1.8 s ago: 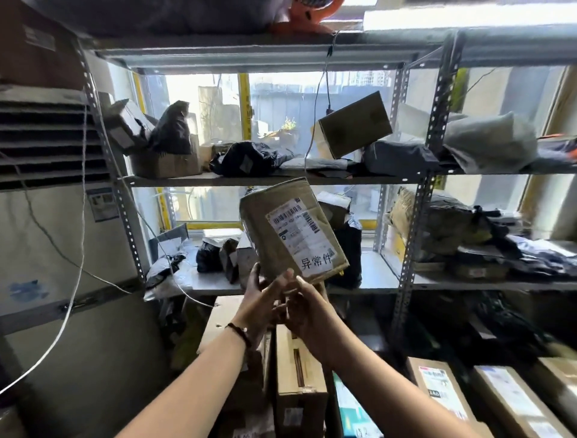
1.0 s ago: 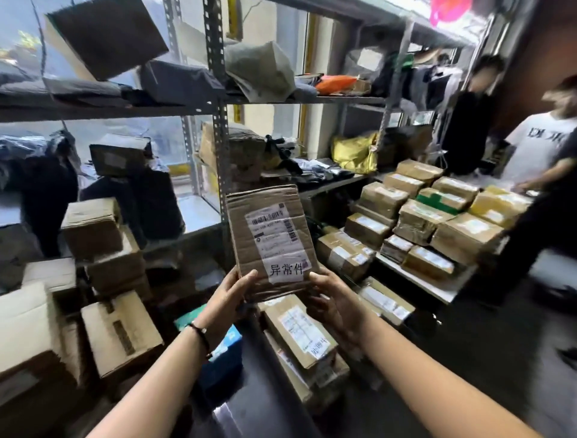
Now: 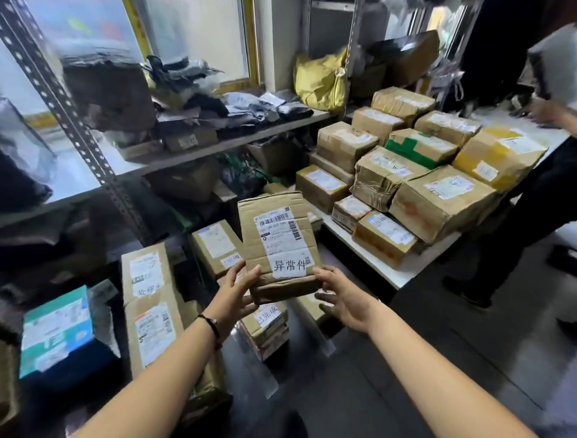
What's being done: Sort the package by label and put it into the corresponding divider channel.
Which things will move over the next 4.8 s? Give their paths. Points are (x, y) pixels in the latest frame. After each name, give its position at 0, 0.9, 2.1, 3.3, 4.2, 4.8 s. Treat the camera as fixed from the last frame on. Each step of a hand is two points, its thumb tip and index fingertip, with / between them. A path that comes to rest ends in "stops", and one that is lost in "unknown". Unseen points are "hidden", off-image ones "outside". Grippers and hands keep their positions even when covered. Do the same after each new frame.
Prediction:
worn cardboard box labeled 异常件: (278, 246) (335, 229) (356, 215) (354, 230) hidden hidden
left hand: (265, 271)/(255, 261) (314, 239)/(311, 243) (335, 234)/(327, 240) (302, 269)/(275, 271) outside outside
right hand: (312, 273)/(309, 269) (359, 240)/(356, 239) (373, 225)/(364, 225) (325, 252)/(310, 234) outside outside

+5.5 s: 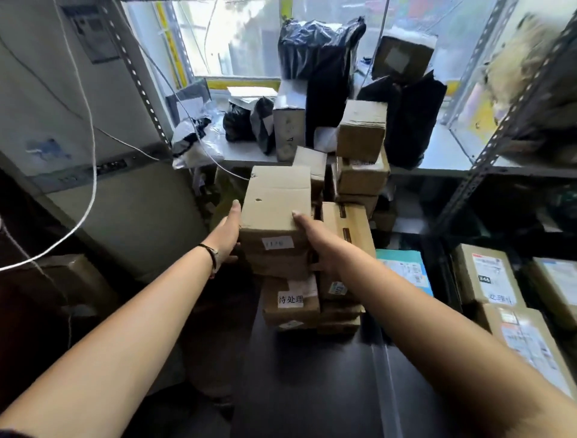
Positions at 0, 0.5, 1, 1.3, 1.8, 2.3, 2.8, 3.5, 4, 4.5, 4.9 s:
cardboard box labeled 已完成: (277, 208) (283, 154) (306, 74) outside outside outside hidden outside outside outside outside
left hand: (237, 198)/(255, 217) (255, 181)/(255, 180) (269, 89)/(274, 92) (277, 2)/(286, 16) outside outside unknown
right hand: (291, 208)/(296, 225) (289, 180)/(323, 165) (264, 178)/(254, 136) (273, 146)/(253, 80) (464, 125)/(519, 40) outside unknown

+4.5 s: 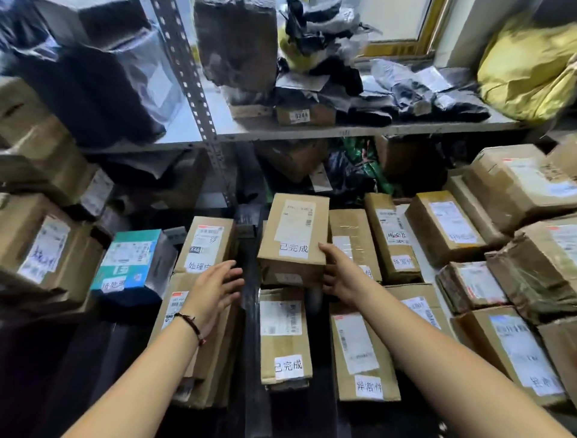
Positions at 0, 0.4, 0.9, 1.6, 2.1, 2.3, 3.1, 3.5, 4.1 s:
cardboard box labeled 已完成: (295, 237) (280, 232) stops
异常件 cardboard box with blue handwriting: (32, 244) (32, 244) (32, 244) (32, 244) (32, 244) (23, 236) (40, 236) (1, 217) outside
left hand: (227, 266)/(236, 265) (224, 270)/(232, 268) (228, 276)/(221, 259) outside outside outside outside outside outside
right hand: (318, 246)/(312, 252) (303, 238)/(297, 241) (263, 263)/(269, 225) outside outside outside outside outside outside

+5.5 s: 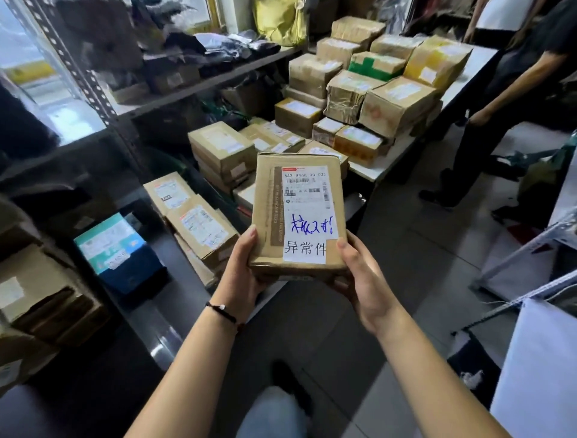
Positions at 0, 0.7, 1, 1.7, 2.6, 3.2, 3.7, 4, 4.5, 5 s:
异常件 cardboard box with blue handwriting: (299, 215) (329, 140) (320, 139) (308, 180) (305, 171) stops
left hand: (264, 229)/(286, 230) (311, 137)/(314, 144) (314, 131)/(311, 140) (287, 172)/(286, 176) (281, 189)/(269, 187) (188, 272)/(157, 270) (32, 341)/(2, 340) outside outside outside
right hand: (334, 242)/(329, 228) (354, 136)/(345, 144) (341, 132)/(334, 141) (325, 164)/(323, 174) (287, 164)/(271, 157) (191, 246)/(165, 234) (56, 303)/(34, 289) outside outside outside

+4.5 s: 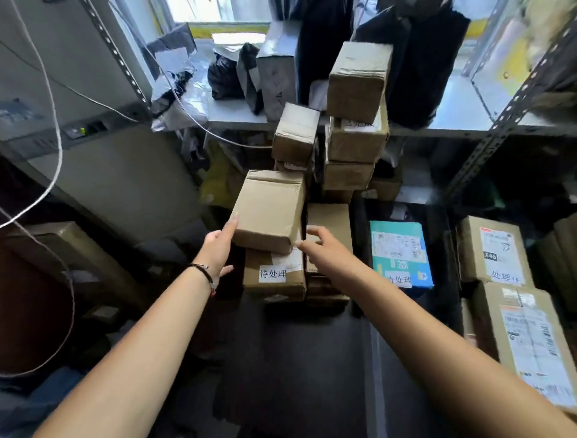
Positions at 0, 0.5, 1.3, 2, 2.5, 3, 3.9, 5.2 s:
cardboard box marked 1229-0253: (269, 210) (265, 207) (274, 175) (274, 191) (376, 298) (429, 362) (388, 337) (379, 332)
left hand: (237, 213)/(232, 228) (241, 210)/(245, 216) (230, 218)/(215, 183) (235, 232)/(243, 215) (343, 341)/(334, 295) (379, 367)/(373, 348) (328, 343)/(332, 335) (284, 311)/(291, 303)
right hand: (297, 240)/(304, 228) (298, 240)/(303, 230) (276, 187)/(302, 177) (294, 221)/(310, 209) (399, 345)/(404, 325) (460, 401)/(463, 379) (407, 362)/(405, 349) (375, 306)/(366, 298)

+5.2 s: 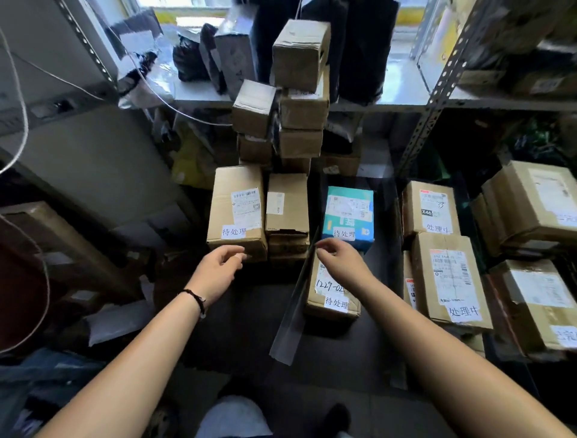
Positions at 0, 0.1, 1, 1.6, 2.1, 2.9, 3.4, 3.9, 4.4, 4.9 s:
long cardboard box labeled 待处理: (237, 210) (237, 210) (228, 205) (231, 208) (177, 145) (110, 11) (197, 142) (307, 247) (353, 278) (363, 215)
left hand: (239, 255)/(246, 249) (224, 244)/(232, 239) (208, 217)/(222, 233) (206, 218)/(222, 221) (143, 169)/(172, 170) (54, 54)/(116, 67) (134, 175)/(207, 186) (262, 290)/(285, 264) (298, 290)/(314, 301) (284, 234)/(291, 237)
right hand: (319, 249)/(314, 245) (303, 244)/(299, 241) (250, 226)/(255, 233) (248, 233)/(258, 239) (202, 175)/(221, 175) (143, 72)/(191, 61) (213, 171)/(250, 162) (328, 268)/(328, 254) (379, 295)/(352, 290) (380, 218)/(366, 225)

